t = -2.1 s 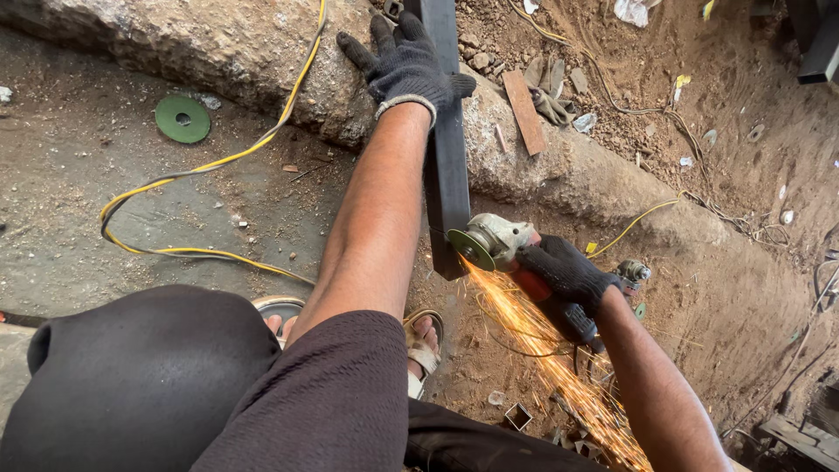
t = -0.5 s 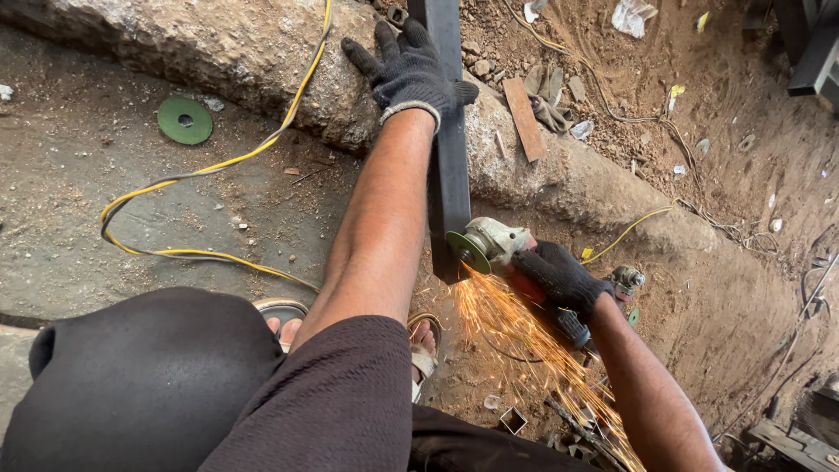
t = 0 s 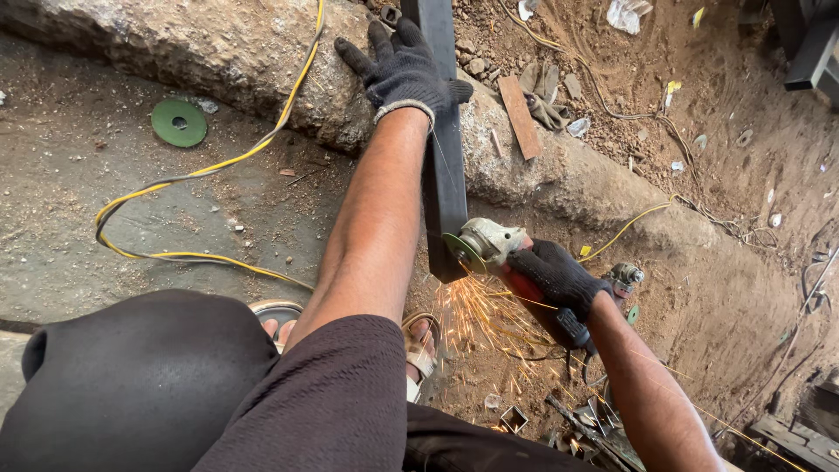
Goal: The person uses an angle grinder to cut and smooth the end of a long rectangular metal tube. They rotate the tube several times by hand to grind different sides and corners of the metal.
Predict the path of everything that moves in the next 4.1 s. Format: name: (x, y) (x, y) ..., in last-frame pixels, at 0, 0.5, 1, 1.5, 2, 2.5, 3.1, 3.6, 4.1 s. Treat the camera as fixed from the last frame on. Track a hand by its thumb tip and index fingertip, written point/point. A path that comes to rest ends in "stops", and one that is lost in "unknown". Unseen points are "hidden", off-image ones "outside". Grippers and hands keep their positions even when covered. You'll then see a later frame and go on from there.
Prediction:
long rectangular metal tube: (444, 140) (443, 132) (446, 142) (445, 145) (441, 153) (465, 115) (503, 89) (487, 114) (534, 138)
red angle grinder with green disc: (526, 279) (524, 281) (539, 313) (563, 328) (561, 332) (550, 354) (554, 395) (541, 427) (523, 393)
left hand: (474, 92)/(399, 17) (471, 94)/(399, 18) (466, 84)/outside (474, 82)/outside (457, 56)/(391, 0) (436, 150)/(484, 69) (473, 161)/(489, 99) (501, 227)/(495, 205) (538, 444)/(531, 379)
right hand: (511, 256)/(512, 268) (509, 256)/(509, 267) (525, 288)/(526, 296) (559, 308)/(550, 314) (575, 312)/(563, 317) (603, 354)/(539, 324) (580, 360)/(524, 329) (586, 367)/(539, 330) (570, 415)/(540, 370)

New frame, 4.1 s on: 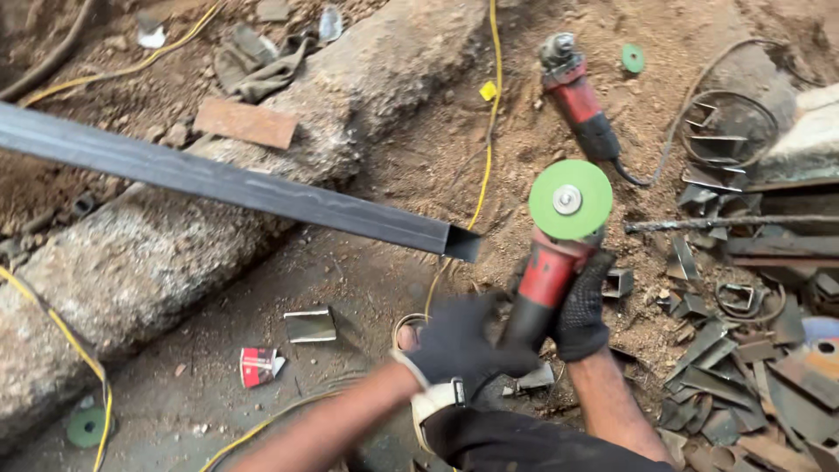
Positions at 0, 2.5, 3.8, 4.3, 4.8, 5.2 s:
long rectangular metal tube: (229, 186) (387, 208) (293, 202) stops
red angle grinder with green disc: (548, 273) (506, 283) (511, 325) (510, 318) stops
left hand: (537, 363)/(507, 290) (370, 212)/(355, 177) (279, 216)/(274, 182) (277, 223)/(272, 185) stops
right hand: (607, 245)/(548, 234) (493, 299)/(492, 295) (499, 317)/(502, 297) (500, 309)/(501, 289) (499, 303)/(499, 284) (500, 299)/(497, 283)

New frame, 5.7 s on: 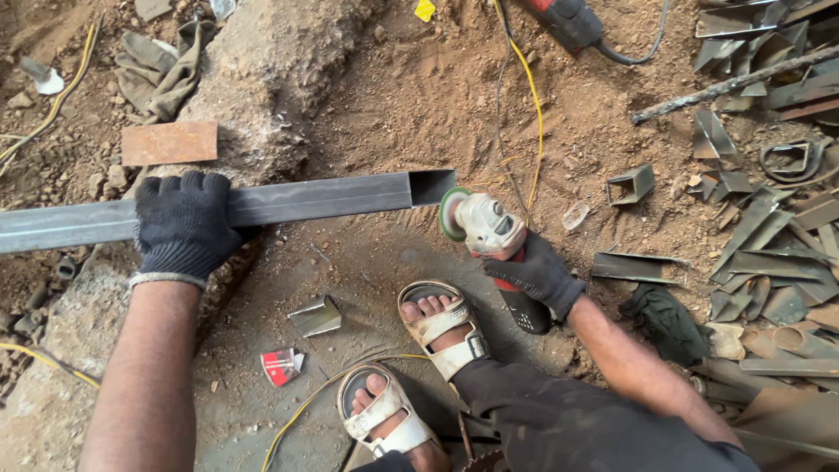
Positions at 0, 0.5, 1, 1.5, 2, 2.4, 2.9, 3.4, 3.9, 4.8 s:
long rectangular metal tube: (239, 207) (234, 204) (245, 199) (243, 198) (237, 201) (237, 200) (236, 199) (231, 197) (227, 194) (197, 202)
red angle grinder with green disc: (505, 262) (472, 269) (503, 263) (494, 255) (472, 254) (472, 257) (479, 254) (478, 245) (476, 237) (475, 184)
left hand: (241, 224)/(221, 191) (236, 223)/(218, 188) (253, 218)/(220, 187) (257, 219)/(217, 184) (248, 217)/(219, 184) (247, 218)/(218, 186) (243, 220)/(218, 178) (250, 217)/(219, 190) (242, 210)/(218, 185) (247, 222)/(211, 181)
right hand: (487, 269)/(487, 240) (457, 285)/(461, 240) (483, 266)/(491, 234) (476, 260)/(479, 230) (451, 264)/(458, 230) (453, 267)/(458, 231) (459, 264)/(459, 230) (457, 262)/(459, 223) (461, 255)/(466, 222) (452, 195)/(449, 156)

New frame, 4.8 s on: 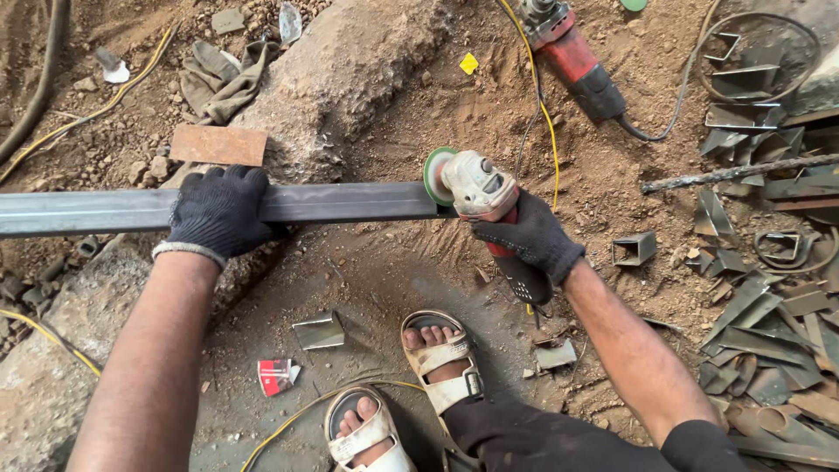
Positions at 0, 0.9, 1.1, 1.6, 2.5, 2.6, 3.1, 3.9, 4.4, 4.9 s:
red angle grinder with green disc: (498, 227) (503, 212) (499, 205) (495, 206) (502, 198) (502, 196) (503, 198) (505, 195) (508, 205) (512, 197)
right hand: (477, 233)/(477, 198) (477, 220)/(473, 183) (475, 212)/(474, 175) (475, 221)/(468, 182) (478, 210)/(477, 169) (481, 211)/(475, 172) (483, 214)/(473, 173) (481, 209)/(473, 168) (489, 229)/(476, 185) (488, 214)/(480, 174)

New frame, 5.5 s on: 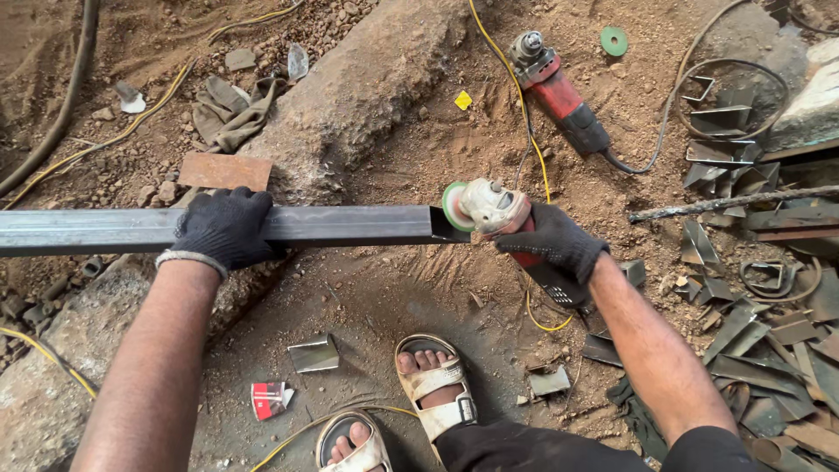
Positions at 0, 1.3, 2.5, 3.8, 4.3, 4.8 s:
long rectangular metal tube: (241, 227) (276, 226) (278, 228) (273, 222) (273, 227) (267, 228)
red angle grinder with green disc: (520, 240) (526, 303) (517, 310) (483, 309) (485, 309) (493, 295)
right hand: (499, 248)/(498, 215) (511, 291)/(505, 270) (503, 296)/(501, 278) (463, 309)/(465, 283) (462, 306)/(466, 278) (466, 295)/(475, 265)

